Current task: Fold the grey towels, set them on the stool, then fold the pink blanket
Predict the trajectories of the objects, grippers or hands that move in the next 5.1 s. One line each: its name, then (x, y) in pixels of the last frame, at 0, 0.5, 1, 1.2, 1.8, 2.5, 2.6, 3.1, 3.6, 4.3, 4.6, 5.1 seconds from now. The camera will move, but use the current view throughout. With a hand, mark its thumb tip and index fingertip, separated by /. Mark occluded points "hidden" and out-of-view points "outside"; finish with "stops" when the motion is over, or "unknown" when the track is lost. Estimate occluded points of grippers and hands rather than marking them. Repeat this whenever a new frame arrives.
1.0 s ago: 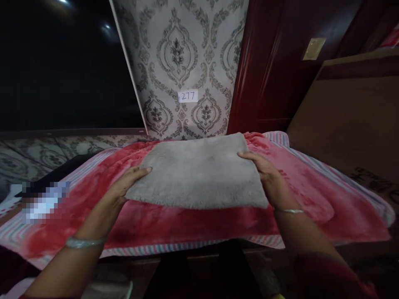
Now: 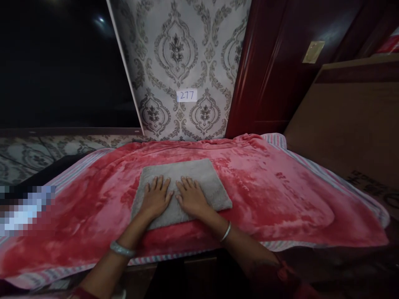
left hand: (171, 191)/(168, 179) (172, 193)/(169, 180) (171, 193)/(169, 181) (171, 193)/(169, 181) (149, 203)/(152, 192) (149, 205)/(153, 195) (151, 197)/(155, 188) (164, 187)/(163, 177) stops
right hand: (177, 194)/(177, 180) (215, 192)/(216, 181) (184, 178)/(185, 168) (199, 172)/(203, 164) (161, 198)/(160, 184) (206, 197)/(208, 184) (197, 191)/(196, 177) (189, 176)/(191, 167) (210, 179)/(211, 167) (220, 190)/(220, 183) (221, 190)/(220, 185) (222, 194)/(220, 185)

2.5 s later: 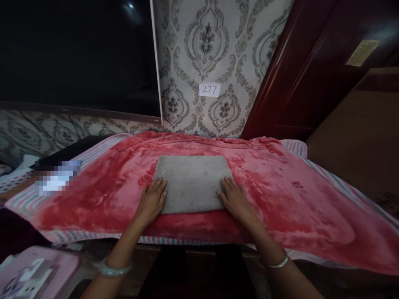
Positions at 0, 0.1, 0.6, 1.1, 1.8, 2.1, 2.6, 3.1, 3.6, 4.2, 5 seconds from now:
left hand: (163, 190)/(166, 181) (166, 183)/(169, 175) (177, 175)/(176, 166) (178, 175)/(177, 165) (177, 174)/(176, 164) (177, 174)/(176, 164) (178, 175)/(177, 165) (179, 175)/(177, 165) (179, 175)/(178, 165) (167, 198)/(170, 187) (175, 187)/(175, 176)
right hand: (218, 191)/(220, 180) (209, 184)/(209, 171) (202, 169)/(204, 161) (222, 175)/(224, 164) (232, 187)/(231, 181) (233, 187)/(232, 182) (234, 191)/(232, 183) (235, 192)/(234, 183) (236, 193)/(236, 184) (169, 218)/(170, 195) (182, 187)/(178, 175)

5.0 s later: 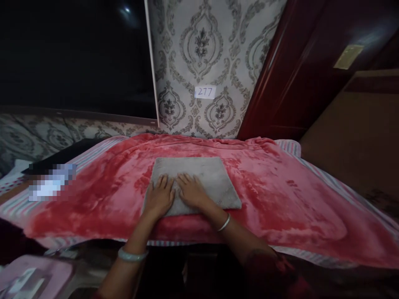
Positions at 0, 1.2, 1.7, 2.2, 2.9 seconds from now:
folded grey towel: (191, 182) (191, 184) (191, 184) (195, 178) (199, 206)
left hand: (172, 189)/(173, 178) (154, 182)/(149, 175) (158, 186)/(152, 175) (157, 176)/(154, 163) (164, 218)/(159, 201)
right hand: (179, 190)/(175, 177) (226, 182)/(224, 176) (225, 184)/(223, 174) (240, 173)/(231, 175) (220, 205)/(219, 199)

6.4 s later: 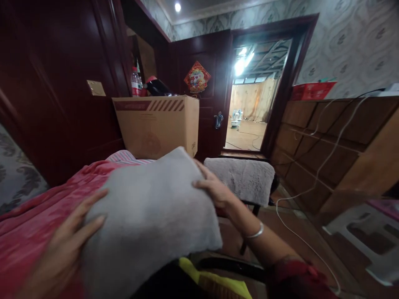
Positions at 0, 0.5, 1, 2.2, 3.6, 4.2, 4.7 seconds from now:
folded grey towel: (153, 216) (239, 165) (238, 171) (233, 175) hidden hidden hidden
right hand: (192, 185)/(189, 159) (263, 154)/(266, 140) (260, 156)/(259, 148) (246, 163)/(245, 154) (103, 268)/(98, 259) (105, 270)/(101, 262) (108, 273)/(112, 268)

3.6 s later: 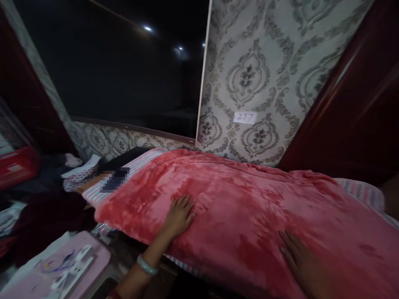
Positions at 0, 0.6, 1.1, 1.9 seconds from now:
left hand: (192, 214)/(194, 203) (187, 219)/(190, 215) (175, 218)/(175, 219) (171, 206)/(170, 211)
right hand: (282, 249)/(278, 234) (286, 256)/(281, 241) (297, 271)/(293, 265) (321, 265)/(319, 274)

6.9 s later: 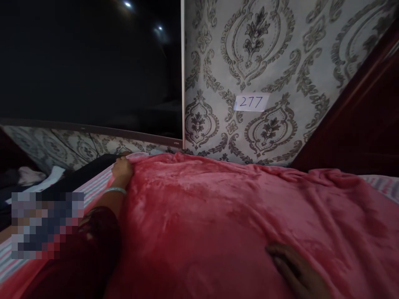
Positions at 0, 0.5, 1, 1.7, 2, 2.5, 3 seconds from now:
pink plush blanket: (215, 228) (228, 225) (228, 225) (255, 223) (247, 220) (255, 229) (252, 224)
left hand: (127, 163)/(124, 162) (157, 177)/(156, 171) (184, 181)/(184, 177) (237, 221)/(233, 201) (240, 225)/(235, 203) (240, 225)/(235, 204) (237, 226)/(232, 203)
right hand: (276, 257)/(267, 250) (275, 251)/(265, 249) (272, 246)/(264, 241) outside outside unknown

